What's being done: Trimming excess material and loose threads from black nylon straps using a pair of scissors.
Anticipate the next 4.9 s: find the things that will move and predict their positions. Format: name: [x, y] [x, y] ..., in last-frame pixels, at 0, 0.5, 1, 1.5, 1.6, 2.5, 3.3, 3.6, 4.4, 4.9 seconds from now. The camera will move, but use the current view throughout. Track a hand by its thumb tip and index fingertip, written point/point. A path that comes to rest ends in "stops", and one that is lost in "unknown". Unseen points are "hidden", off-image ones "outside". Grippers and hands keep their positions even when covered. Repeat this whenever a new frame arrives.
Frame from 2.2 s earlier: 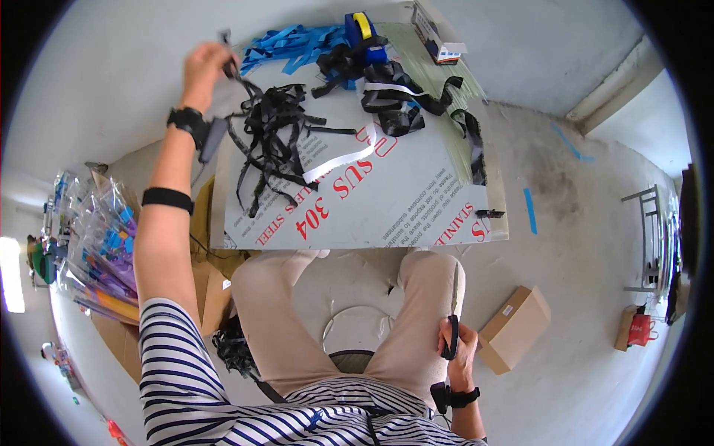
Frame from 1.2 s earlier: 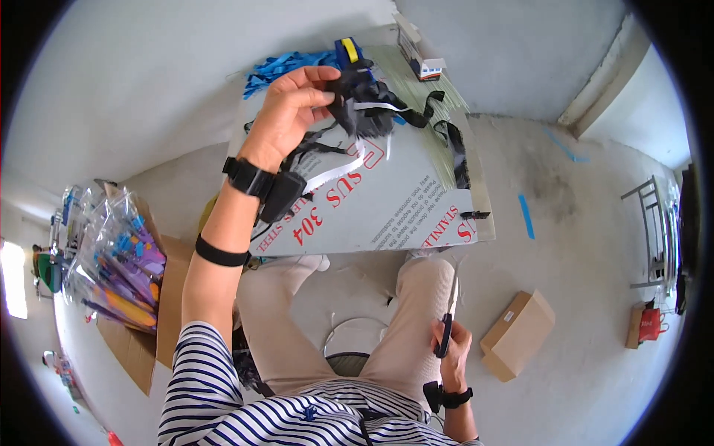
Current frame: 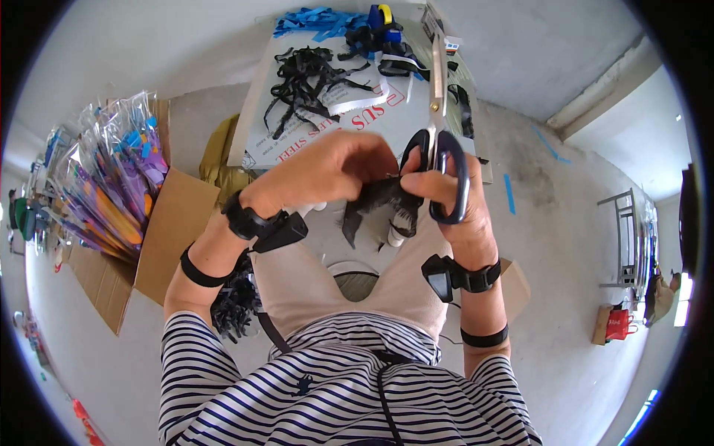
scissors with dark blue handles: [435, 134] [490, 152] [468, 193] [471, 199] [429, 213] [393, 236] [390, 235] [391, 229] [417, 143] [419, 131]
wide frayed black nylon strap: [382, 198] [375, 195] [369, 191] [307, 131] [331, 140] [375, 146] [379, 146] [381, 145] [341, 119] [342, 119]
left hand: [358, 183]/[385, 173] [317, 207]/[323, 207] [275, 146]/[277, 152] [293, 126]/[302, 108] [324, 136]/[328, 106] [364, 157]/[369, 117] [369, 176]/[373, 117] [370, 178]/[376, 118] [335, 146]/[342, 105] [336, 147]/[345, 106]
right hand: [414, 182]/[413, 171] [473, 184]/[468, 173] [456, 226]/[455, 217] [446, 219]/[451, 215] [411, 236]/[415, 229] [377, 276]/[383, 263] [373, 274]/[383, 262] [374, 266]/[383, 258] [411, 158]/[427, 161] [415, 150]/[434, 145]

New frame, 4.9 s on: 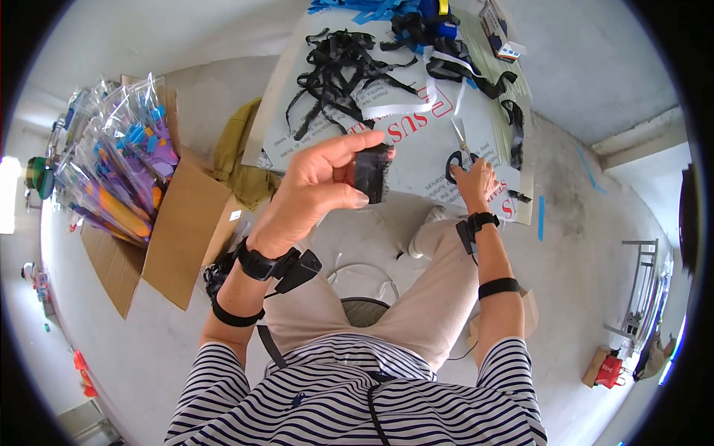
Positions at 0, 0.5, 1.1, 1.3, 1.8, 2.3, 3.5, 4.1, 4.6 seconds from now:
scissors with dark blue handles: [463, 148] [465, 163] stops
wide frayed black nylon strap: [371, 171] [390, 225] [398, 257] [396, 240] [397, 257] [402, 230] [406, 209] [411, 229] [422, 206]
left hand: [360, 194]/[379, 136] [369, 239]/[400, 206] [393, 245]/[408, 258] [378, 226]/[384, 254] [382, 235]/[394, 255] [385, 250]/[398, 242] [401, 221]/[396, 209] [403, 230]/[411, 218] [405, 227]/[411, 213]
right hand: [455, 169]/[476, 166] [395, 228]/[388, 202] [413, 242]/[416, 239] [422, 242]/[423, 237] [416, 252]/[417, 247] [417, 227]/[419, 222] [405, 213]/[398, 211] [417, 214]/[408, 210] [423, 216]/[420, 206]

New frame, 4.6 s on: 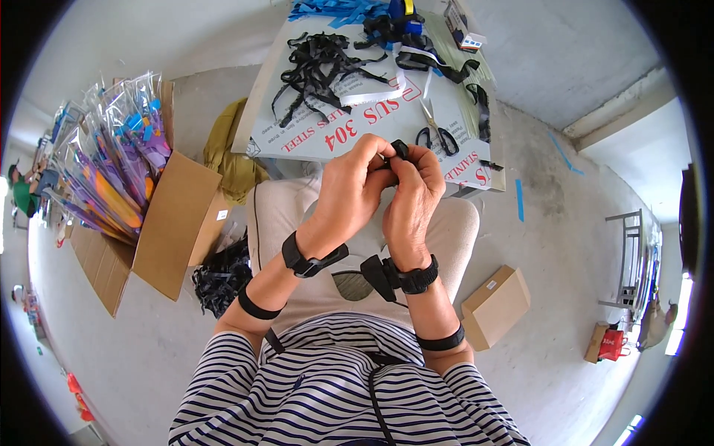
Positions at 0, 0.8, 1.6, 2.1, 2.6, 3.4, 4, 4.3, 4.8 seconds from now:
wide frayed black nylon strap: [396, 152] [382, 167] [385, 163] [381, 165] [391, 172] [391, 177] [391, 167] [386, 166] [383, 172]
left hand: [384, 173]/[387, 155] [366, 157]/[368, 149] [375, 166]/[380, 160] [371, 158]/[375, 157] [378, 160]/[381, 162] [376, 158]/[378, 161] [378, 159]/[384, 160] [379, 159]/[384, 161] [384, 166]/[386, 167]
right hand: [399, 160]/[395, 153] [392, 177]/[383, 164] [392, 171]/[394, 157] [387, 167]/[386, 158] [397, 166]/[392, 161] [397, 169]/[394, 166] [402, 167]/[404, 162] [400, 172]/[396, 163] [400, 178]/[401, 174]

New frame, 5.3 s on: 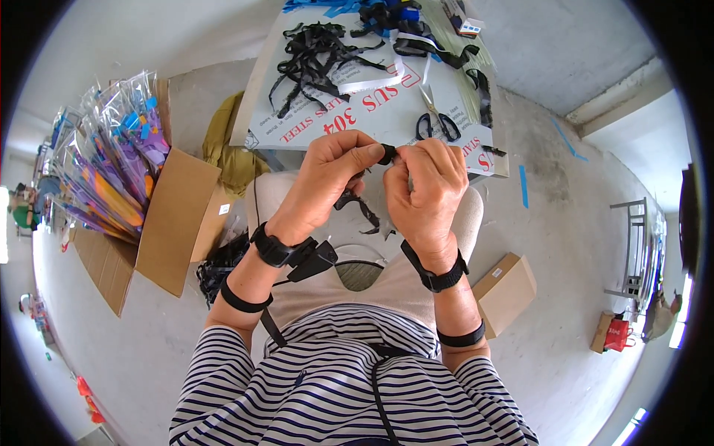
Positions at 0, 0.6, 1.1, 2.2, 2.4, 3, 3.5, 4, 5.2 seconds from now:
left hand: [376, 148]/[379, 159] [372, 155]/[375, 149] [374, 150]/[377, 156] [370, 142]/[377, 152] [374, 145]/[381, 151] [367, 161]/[374, 153] [371, 160]/[373, 156] stops

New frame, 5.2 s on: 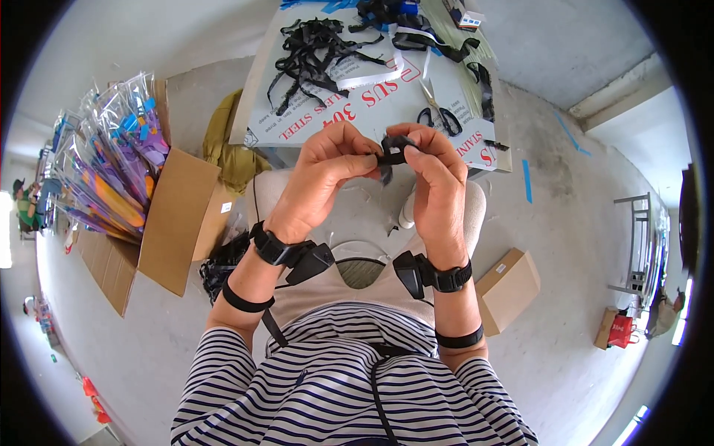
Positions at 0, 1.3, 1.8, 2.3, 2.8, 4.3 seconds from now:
wide frayed black nylon strap: [392, 153] [392, 189] [398, 182] [387, 167] [381, 166] [402, 171]
left hand: [370, 159]/[369, 148] [379, 175]/[381, 165] [382, 178]/[384, 171] [367, 153]/[368, 152] [366, 152]/[366, 146] [384, 180]/[392, 162]
right hand: [409, 154]/[402, 147] [395, 147]/[385, 155] [396, 153]/[394, 156] [390, 155]/[391, 145] [383, 160]/[384, 151] [408, 154]/[412, 155]

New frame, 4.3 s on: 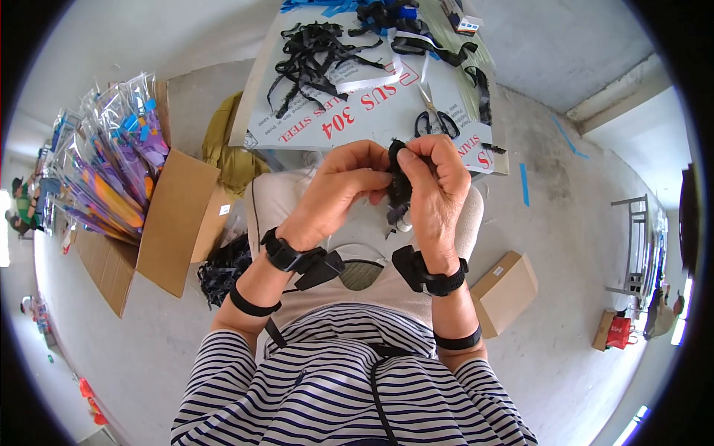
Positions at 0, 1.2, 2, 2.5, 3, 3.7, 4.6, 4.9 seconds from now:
scissors with dark blue handles: [432, 114] [432, 114] [432, 114] [431, 111] [435, 116] [437, 125] [358, 239] [350, 202]
wide frayed black nylon strap: [399, 173] [362, 167] [373, 158] [338, 157] [312, 123] [311, 116] [279, 71] [296, 102]
left hand: [382, 181]/[389, 164] [356, 167]/[363, 163] [355, 171]/[354, 180] [332, 161]/[331, 143] [310, 127]/[298, 102] [300, 135]/[303, 94] [254, 93]/[257, 66] [267, 133]/[267, 102]
right hand: [405, 156]/[409, 157] [389, 167]/[390, 123] [412, 133]/[410, 131] [431, 127]/[441, 120] [443, 138]/[447, 131] [442, 134]/[432, 139] [367, 281]/[346, 267] [358, 230]/[326, 237]

